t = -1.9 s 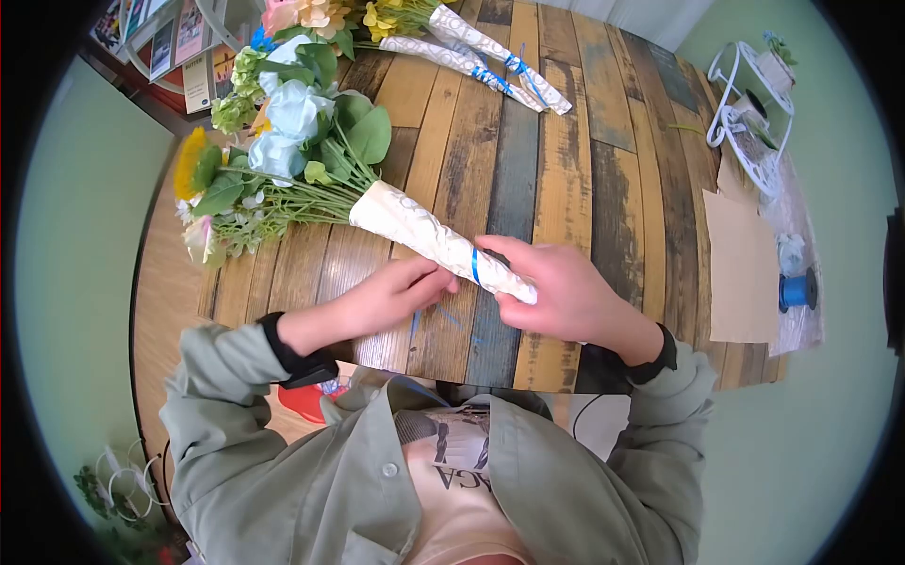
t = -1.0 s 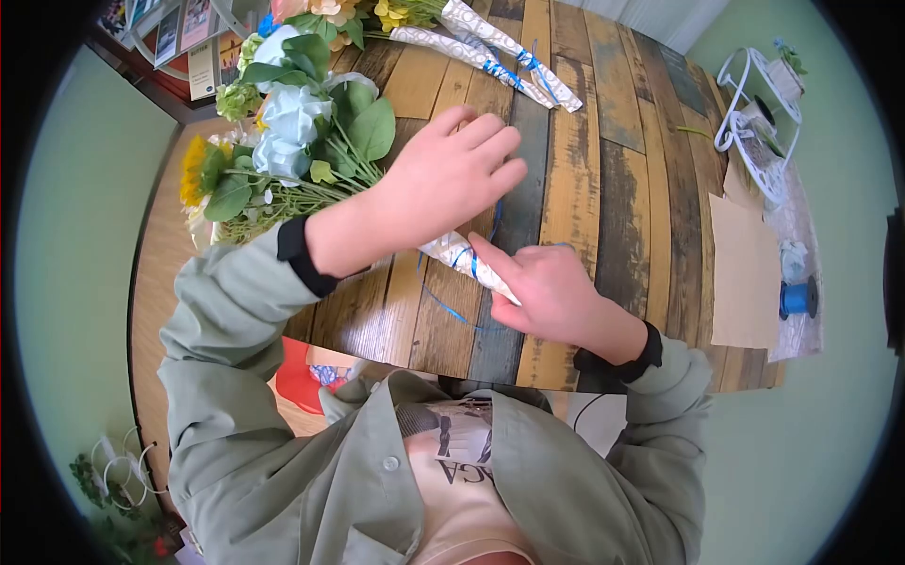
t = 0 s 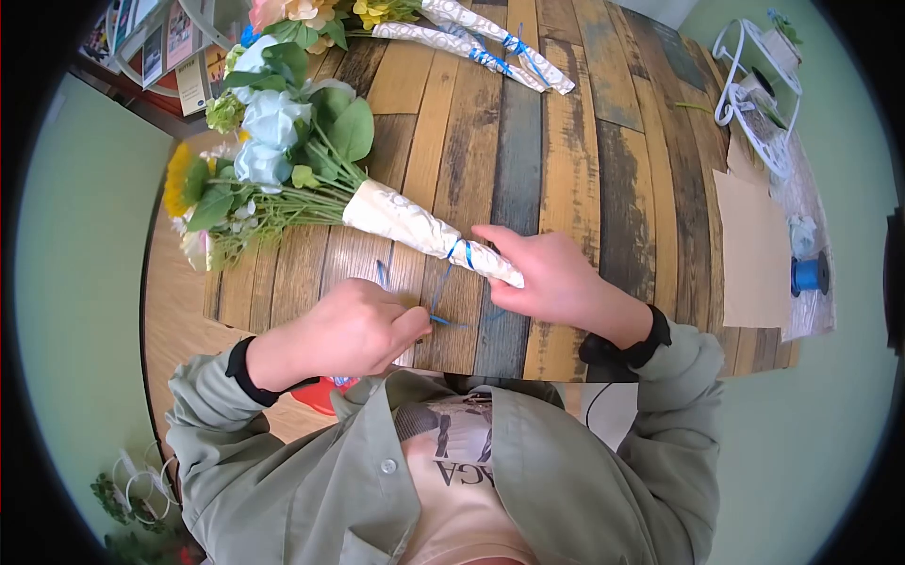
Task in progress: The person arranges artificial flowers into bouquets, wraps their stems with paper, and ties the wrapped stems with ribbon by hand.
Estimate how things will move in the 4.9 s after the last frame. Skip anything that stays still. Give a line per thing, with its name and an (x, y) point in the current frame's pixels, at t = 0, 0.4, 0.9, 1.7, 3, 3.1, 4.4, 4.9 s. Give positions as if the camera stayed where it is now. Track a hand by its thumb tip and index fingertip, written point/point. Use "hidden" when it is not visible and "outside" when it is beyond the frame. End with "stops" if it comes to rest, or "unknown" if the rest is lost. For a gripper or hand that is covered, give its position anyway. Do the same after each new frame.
paper-wrapped bouquet with blue flowers and sunflower: (363, 205) (349, 207) (363, 203) (370, 196) (374, 197) (370, 206) (350, 186) (346, 179)
thin blue ribbon: (460, 256) (452, 251) (456, 256) (465, 252) (488, 257) (491, 268) (487, 240) (488, 228)
left hand: (413, 328)/(399, 321) (447, 201)/(451, 190) (431, 284)/(448, 272) (429, 282)/(426, 278) (452, 259)/(460, 236) (450, 269)/(459, 247) (433, 233)/(441, 210) (427, 226)/(434, 204)
right hand: (502, 278)/(483, 232) (503, 289)/(460, 238) (499, 297)/(459, 236) (505, 291)/(479, 230) (547, 239)/(556, 245) (538, 218)/(547, 225) (498, 322)/(492, 325) (520, 318)/(520, 317)

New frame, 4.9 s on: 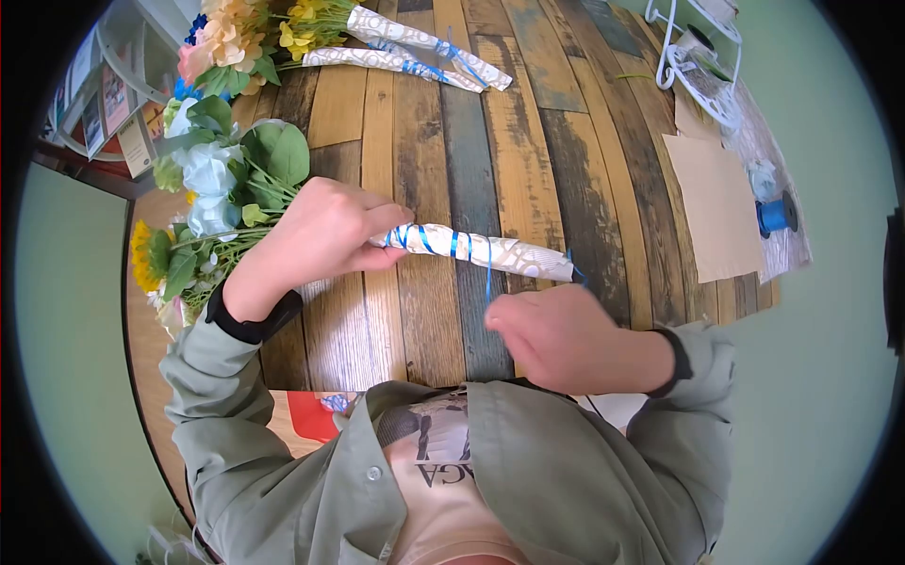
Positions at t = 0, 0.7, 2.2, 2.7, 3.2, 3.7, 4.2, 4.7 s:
paper-wrapped bouquet with blue flowers and sunflower: (304, 223) (300, 228) (300, 275) (333, 207) (348, 176) (348, 178) stops
thin blue ribbon: (452, 244) (449, 250) (428, 298) (442, 290) (442, 273) (443, 257) (438, 264) (441, 284)
left hand: (393, 254)/(395, 230) (396, 256)/(395, 233) (425, 340)/(408, 335) (431, 264)/(419, 264) (424, 257)/(422, 241) (430, 247)/(427, 242) (424, 275)/(419, 269) (416, 273)/(419, 260)
right hand: (501, 325)/(501, 323) (474, 319)/(476, 312) (425, 229)/(443, 253) (436, 247)/(446, 262) (426, 257)/(436, 246) (453, 239)/(456, 230) (457, 271)/(451, 252) (455, 264)/(447, 257)

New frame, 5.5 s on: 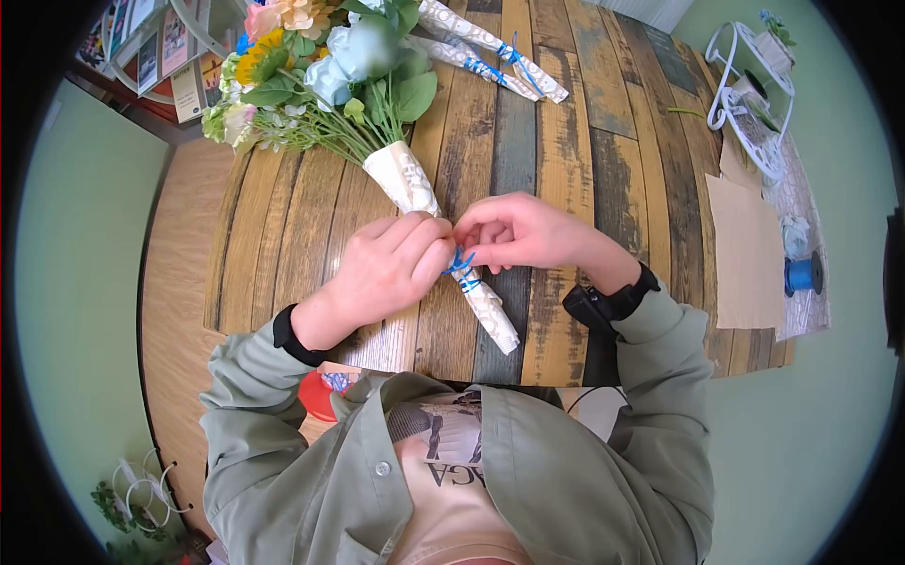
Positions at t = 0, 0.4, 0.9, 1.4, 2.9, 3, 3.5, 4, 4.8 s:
paper-wrapped bouquet with blue flowers and sunflower: (387, 158) (389, 159) (389, 171) (386, 173) (385, 179) (384, 179) (386, 177) stops
thin blue ribbon: (462, 267) (463, 268) (457, 270) (454, 272) (450, 285) (447, 278) (454, 286) (457, 276) (457, 276)
left hand: (437, 258)/(441, 245) (434, 264)/(435, 254) (431, 294)/(435, 284) (435, 284)/(437, 282) (435, 267)/(436, 255) (436, 270)/(437, 255) (443, 272)/(437, 260) (437, 268)/(443, 264) (452, 256)/(448, 249)
right hand: (467, 254)/(461, 250) (465, 262)/(472, 250) (476, 253)/(496, 251) (459, 237)/(475, 247) (446, 277)/(454, 272) (448, 275)/(454, 272) (454, 268)/(462, 280) (465, 250)/(465, 252) (456, 240)/(469, 231)

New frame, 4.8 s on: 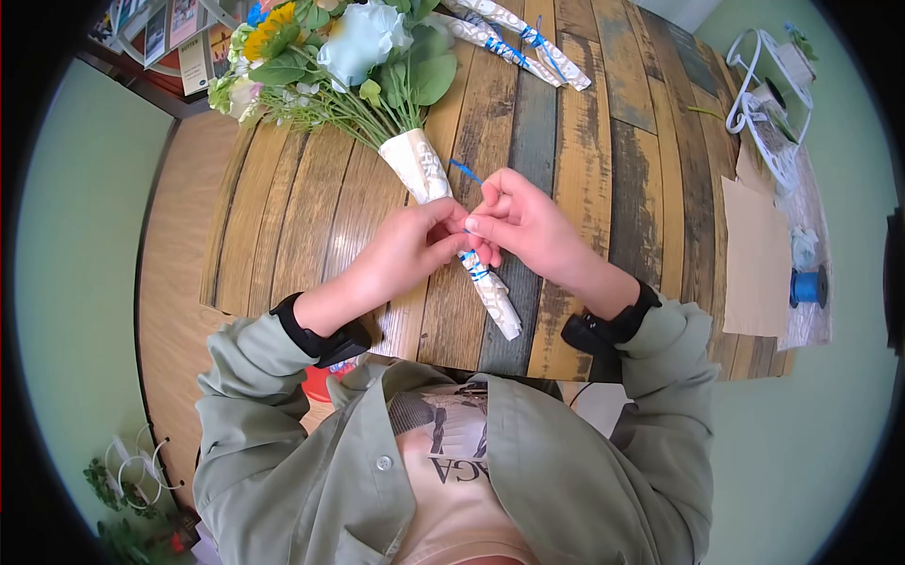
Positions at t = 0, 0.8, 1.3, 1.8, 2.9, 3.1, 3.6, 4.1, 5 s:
thin blue ribbon: (471, 260) (475, 255) (475, 258) (475, 254) (476, 257) (475, 257) (468, 255) (472, 257) (486, 273)
right hand: (473, 222)/(487, 214) (489, 250)/(498, 238) (474, 240)/(485, 224) (493, 233)/(492, 234) (480, 231)/(494, 232) (475, 227)/(489, 229) (491, 266)/(491, 260) (481, 245)/(482, 235) (478, 247)/(483, 236)

